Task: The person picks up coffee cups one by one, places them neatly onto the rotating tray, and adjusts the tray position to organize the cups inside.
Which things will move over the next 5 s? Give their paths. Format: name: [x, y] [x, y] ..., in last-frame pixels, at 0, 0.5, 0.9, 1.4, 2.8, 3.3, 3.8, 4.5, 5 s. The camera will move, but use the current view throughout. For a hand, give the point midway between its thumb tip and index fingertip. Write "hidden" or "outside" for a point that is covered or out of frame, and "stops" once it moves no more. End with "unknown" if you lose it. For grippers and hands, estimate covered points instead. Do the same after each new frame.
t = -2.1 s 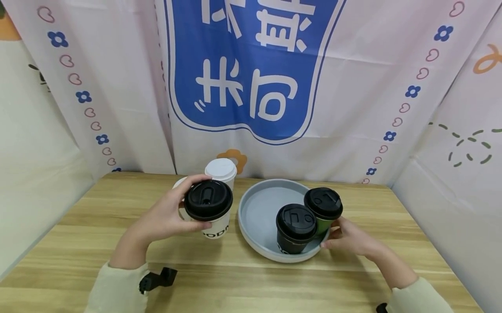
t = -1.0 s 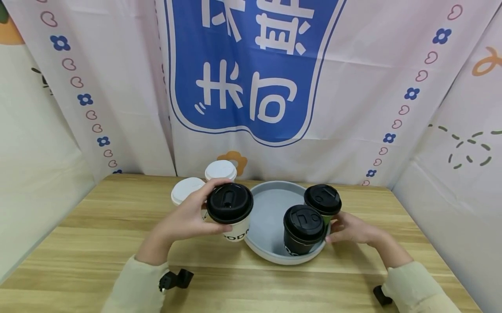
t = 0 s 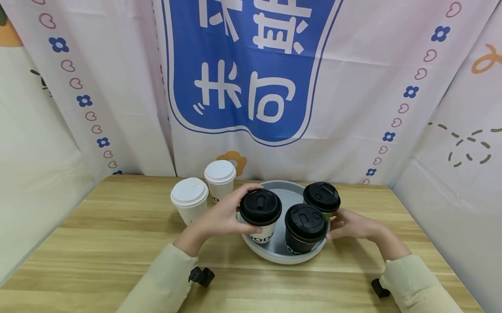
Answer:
left hand: [256, 208] [259, 213] [259, 214] [252, 210] [183, 189] stops

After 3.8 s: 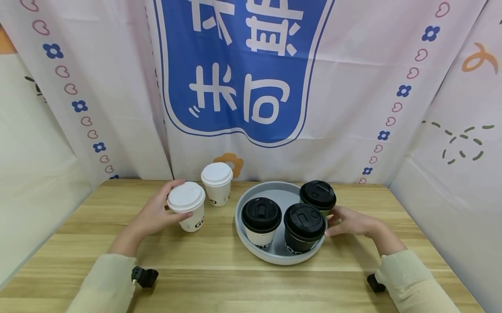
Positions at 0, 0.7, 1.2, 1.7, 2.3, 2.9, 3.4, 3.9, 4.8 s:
white cup with black lid: [261, 223] [261, 223] [263, 225] [266, 226] [266, 226] [266, 226] [275, 229] [283, 231] [291, 231]
black cup with black lid: [303, 229] [303, 229] [305, 228] [307, 227] [307, 227] [307, 227] [313, 223] [317, 218] [319, 211]
green cup with black lid: [317, 201] [317, 201] [316, 198] [315, 196] [315, 195] [315, 195] [310, 190] [306, 188] [301, 185]
right hand: [314, 220] [314, 221] [314, 218] [316, 214] [317, 232] [312, 231] [311, 223] [314, 217] [322, 223]

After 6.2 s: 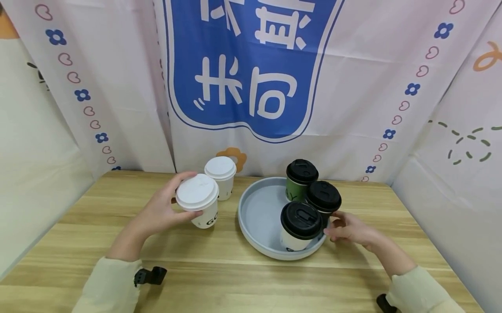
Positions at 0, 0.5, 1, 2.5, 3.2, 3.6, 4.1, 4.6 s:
white cup with white lid: [199, 201] [204, 200] [214, 199] [262, 211] [264, 216] stops
left hand: [194, 192] [197, 191] [206, 190] [257, 201] [260, 208] [259, 209] [244, 200] [218, 169]

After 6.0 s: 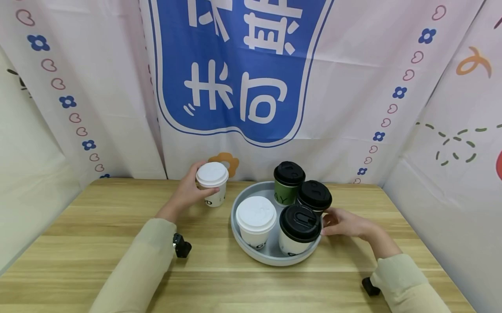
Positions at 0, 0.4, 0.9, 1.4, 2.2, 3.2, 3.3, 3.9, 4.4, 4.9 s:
white cup with black lid: [298, 230] [298, 230] [298, 230] [298, 230] [304, 227] [305, 227] [304, 227] [310, 223] stops
white cup with white lid: [256, 223] [256, 223] [256, 223] [256, 223] [262, 226] [263, 226] [263, 226] [271, 229] [277, 230] [278, 231]
white cup with white lid: [213, 184] [210, 185] [210, 192] [214, 198] stops
black cup with black lid: [314, 199] [314, 199] [314, 199] [314, 199] [310, 193] [310, 193] [310, 193] [305, 189] [301, 188] [301, 189]
green cup with black lid: [288, 183] [288, 183] [288, 183] [288, 183] [281, 182] [281, 182] [281, 182] [275, 181] [271, 182] [270, 182]
left hand: [206, 175] [202, 176] [202, 184] [206, 189] stops
right hand: [310, 222] [309, 223] [308, 224] [309, 220] [312, 214] [306, 231] [305, 231] [307, 224] [310, 222] [314, 223]

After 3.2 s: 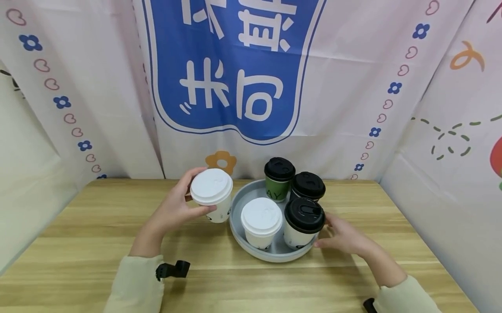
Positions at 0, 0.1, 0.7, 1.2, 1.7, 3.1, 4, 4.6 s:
white cup with black lid: [303, 223] [302, 223] [308, 219] [310, 216] [310, 216] [312, 210] [312, 205] [312, 205]
white cup with white lid: [261, 223] [262, 223] [269, 226] [275, 227] [276, 227] [285, 228] [291, 227] [291, 227]
white cup with white lid: [213, 196] [214, 196] [215, 195] [216, 196] [215, 196] [218, 198] [242, 198] [248, 208]
black cup with black lid: [307, 190] [307, 189] [303, 186] [299, 185] [298, 185] [292, 182] stops
green cup with black lid: [278, 179] [279, 179] [272, 179] [268, 179] [267, 179] [261, 180] stops
left hand: [204, 188] [205, 188] [205, 188] [207, 189] [206, 189] [209, 190] [234, 190] [241, 199]
right hand: [304, 227] [303, 227] [305, 220] [308, 218] [311, 219] [305, 222] [307, 216] unknown

